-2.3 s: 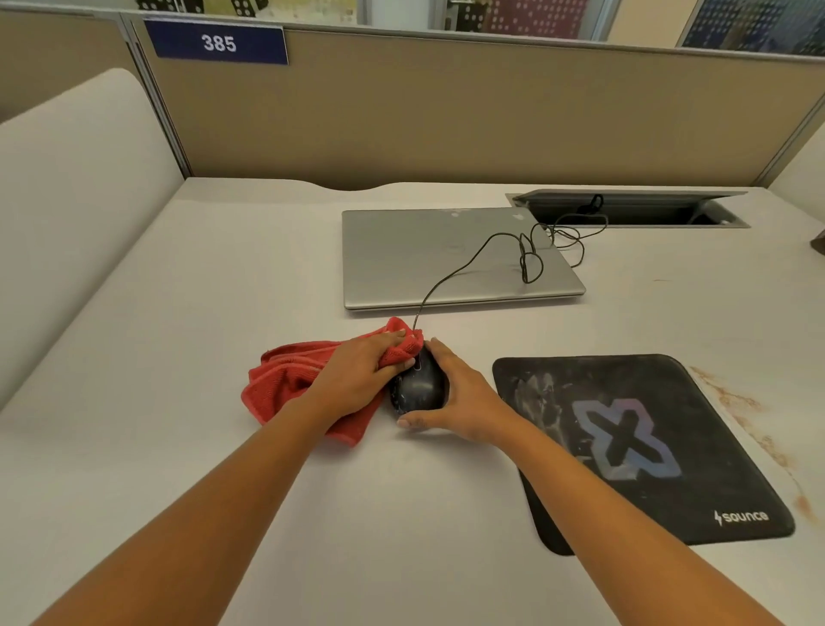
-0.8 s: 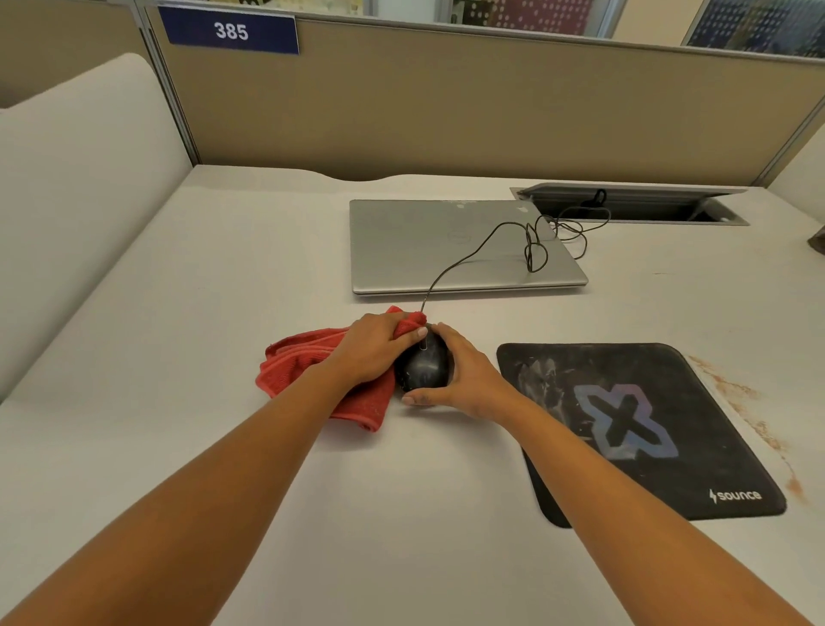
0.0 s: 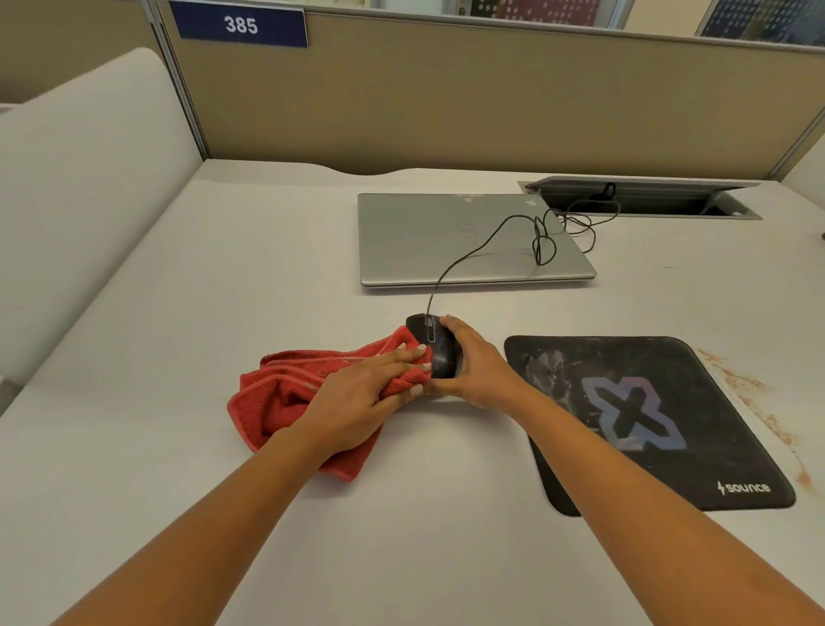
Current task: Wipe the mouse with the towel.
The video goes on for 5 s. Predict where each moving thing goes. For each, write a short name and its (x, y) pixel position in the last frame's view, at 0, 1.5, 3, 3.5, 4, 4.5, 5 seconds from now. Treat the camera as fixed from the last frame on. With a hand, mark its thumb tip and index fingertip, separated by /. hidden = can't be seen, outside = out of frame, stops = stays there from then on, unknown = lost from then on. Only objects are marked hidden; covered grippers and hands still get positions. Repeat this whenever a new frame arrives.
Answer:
red towel: (307, 394) (340, 377) (287, 426) (423, 416) (518, 347) (497, 360) (513, 367)
left hand: (420, 383)/(435, 356) (406, 301)/(403, 325) (410, 413)/(422, 381) (402, 304)/(423, 317) (424, 330)/(396, 287) (440, 386)/(423, 293) (442, 387)/(417, 302)
right hand: (414, 384)/(434, 315) (419, 393)/(426, 313) (419, 391)/(426, 313) (471, 306)/(425, 329) (515, 296)/(519, 272) (452, 302)/(439, 287) (467, 348)/(437, 317)

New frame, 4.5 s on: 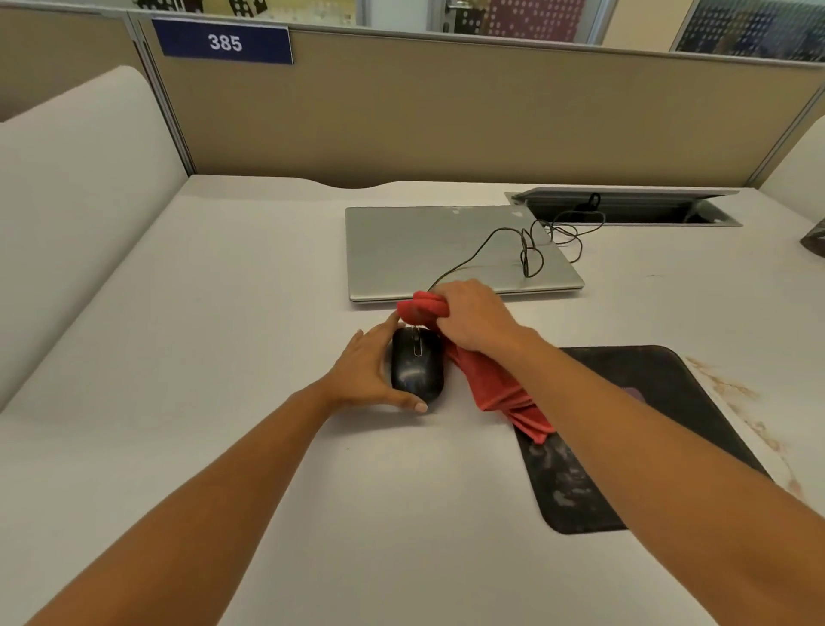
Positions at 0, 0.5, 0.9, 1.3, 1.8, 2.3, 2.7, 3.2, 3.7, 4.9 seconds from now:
red towel: (487, 374) (504, 381) (531, 411) (490, 383) (512, 390) (530, 418) (519, 410) (498, 391) (480, 336) (477, 565)
black wired mouse: (416, 363) (417, 367) (415, 362) (415, 366) (412, 360) (416, 362) (414, 357) (415, 361) (409, 351) (395, 362)
left hand: (431, 403)/(412, 309) (432, 404)/(407, 317) (430, 405)/(406, 317) (432, 404)/(400, 302) (430, 404)/(395, 305) (429, 413)/(399, 307) (422, 408)/(398, 306) (435, 411)/(398, 305) (426, 396)/(407, 297) (430, 405)/(388, 315)
right hand: (441, 316)/(427, 301) (458, 363)/(426, 332) (482, 379)/(448, 372) (423, 343)/(416, 312) (445, 381)/(417, 352) (459, 417)/(424, 410) (437, 411)/(411, 386) (483, 349)/(464, 329) (469, 355)/(495, 305) (516, 534)/(455, 541)

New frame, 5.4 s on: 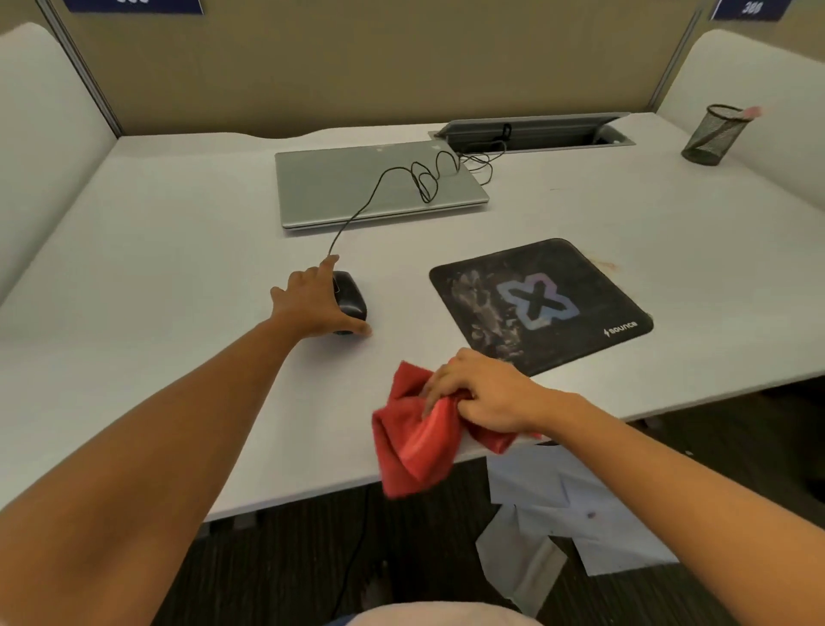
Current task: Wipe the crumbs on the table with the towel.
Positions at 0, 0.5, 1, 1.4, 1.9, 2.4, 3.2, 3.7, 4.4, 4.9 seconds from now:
red towel: (428, 428) (602, 452) (657, 374) (667, 329) (675, 232) (651, 185) (591, 179) (567, 217) (588, 253) (728, 356)
black wired mouse: (347, 299) (327, 306) stops
black mouse pad with X logo: (539, 302) (539, 302) (533, 300) (523, 299) (477, 285) (465, 284) stops
left hand: (370, 328)/(335, 255) (462, 329)/(449, 296) (584, 332)/(576, 302) (590, 358)/(582, 299) (507, 340)/(515, 292) (553, 266)/(525, 243) (519, 233)/(509, 210) (509, 226)/(495, 204) (526, 248)/(519, 225) (559, 270)/(554, 249)
right hand: (459, 403)/(417, 412) (620, 409)/(579, 417) (684, 359)/(643, 351) (687, 327)/(659, 304) (688, 247)/(675, 213) (671, 190)/(659, 170) (571, 166)/(584, 163) (567, 215)/(551, 215) (588, 250)/(572, 249) (713, 347)/(713, 356)

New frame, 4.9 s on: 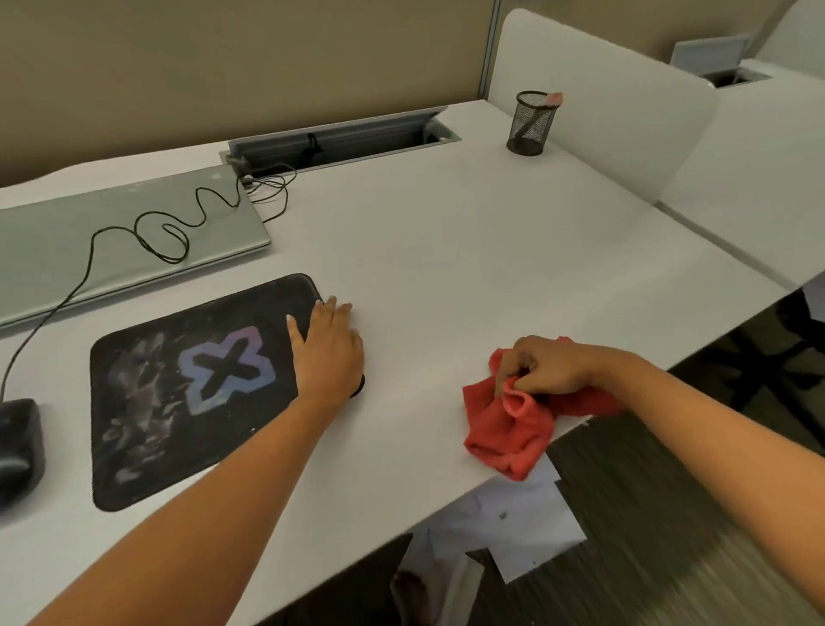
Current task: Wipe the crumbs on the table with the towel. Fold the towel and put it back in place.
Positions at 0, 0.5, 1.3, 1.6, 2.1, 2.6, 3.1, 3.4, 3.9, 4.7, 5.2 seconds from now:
red towel: (522, 410) (537, 421) (560, 462) (534, 451) (460, 349) (406, 321) (387, 375) (393, 370) (403, 359) (468, 149) (422, 223)
left hand: (347, 325)/(343, 297) (372, 349)/(368, 318) (392, 361)/(392, 332) (449, 366)/(456, 358) (428, 335)/(439, 324) (374, 278)/(381, 283) (334, 262)/(366, 269) (340, 274)/(350, 269) (362, 296)/(339, 300) (392, 106)/(398, 106) (386, 223)/(364, 216)
right hand: (509, 399)/(506, 415) (525, 402)/(518, 414) (562, 397)/(535, 401) (545, 361)/(557, 366) (485, 181)/(475, 184) (430, 185)/(428, 167) (421, 297)/(415, 276) (409, 291)/(407, 294) (416, 269)/(415, 274) (476, 111)/(482, 99) (432, 213)/(437, 208)

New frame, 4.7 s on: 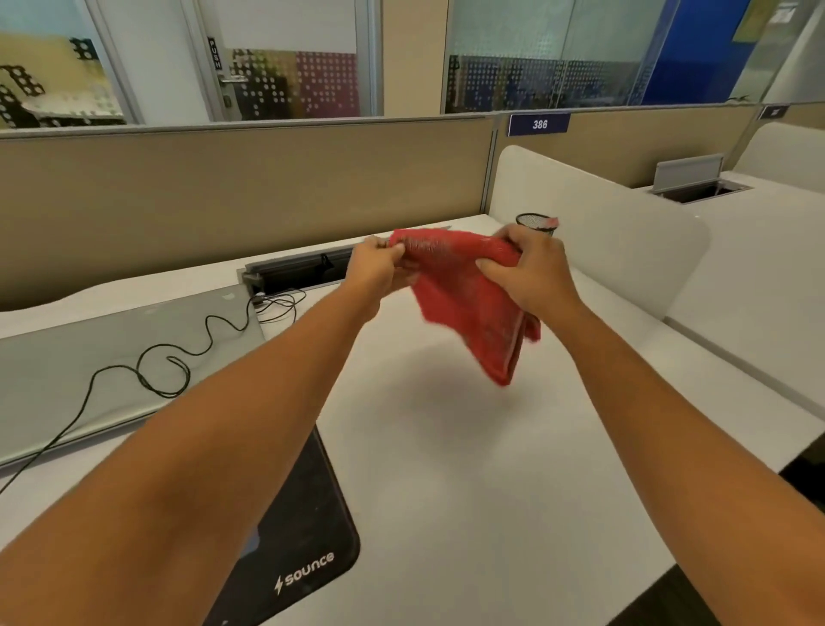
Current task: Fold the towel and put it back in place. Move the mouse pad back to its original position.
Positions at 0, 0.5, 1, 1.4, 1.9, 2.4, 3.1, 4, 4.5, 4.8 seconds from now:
red towel: (470, 294) (425, 354) (460, 304) (472, 285) (480, 281) stops
black mouse pad with X logo: (268, 536) (268, 536) (268, 536) (268, 536) (268, 536) (268, 536) (206, 536) (200, 543) (231, 492) (341, 400)
left hand: (397, 250)/(403, 251) (391, 343)/(370, 335) (432, 298)/(405, 274) (458, 307)/(447, 287) (445, 306)/(435, 287) (362, 341)/(358, 322) (167, 540)/(118, 513) (82, 571)/(50, 542) (111, 498)/(114, 469) (252, 422)/(243, 395)
right hand: (478, 260)/(483, 249) (437, 338)/(442, 330) (453, 319)/(457, 299) (469, 294)/(468, 279) (462, 290)/(462, 277) (386, 364)/(380, 353) (284, 505)/(323, 454) (283, 517)/(327, 462) (324, 433)/(334, 410) (418, 364)/(424, 353)

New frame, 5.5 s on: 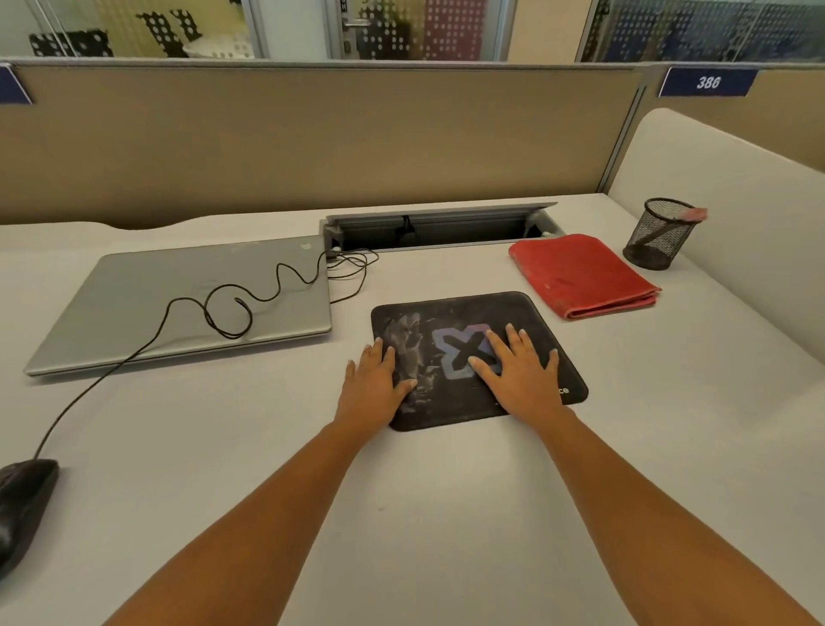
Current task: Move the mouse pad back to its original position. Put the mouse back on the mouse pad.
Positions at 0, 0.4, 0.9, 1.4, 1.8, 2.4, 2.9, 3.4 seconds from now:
black wired mouse: (21, 510) (21, 510) (21, 510) outside (130, 449) (437, 330) (466, 331) (473, 340)
left hand: (412, 373)/(389, 338) (410, 366)/(390, 332) (225, 366)/(220, 341) outside (11, 476)/(11, 448) (236, 410)/(222, 381) (265, 403)/(249, 375) (259, 404)/(245, 376)
right hand: (474, 358)/(490, 327) (471, 349)/(487, 319) (319, 376)/(336, 380) outside (115, 471)/(109, 454) (421, 337)/(426, 315) (446, 334)/(457, 309) (408, 353)/(429, 321)

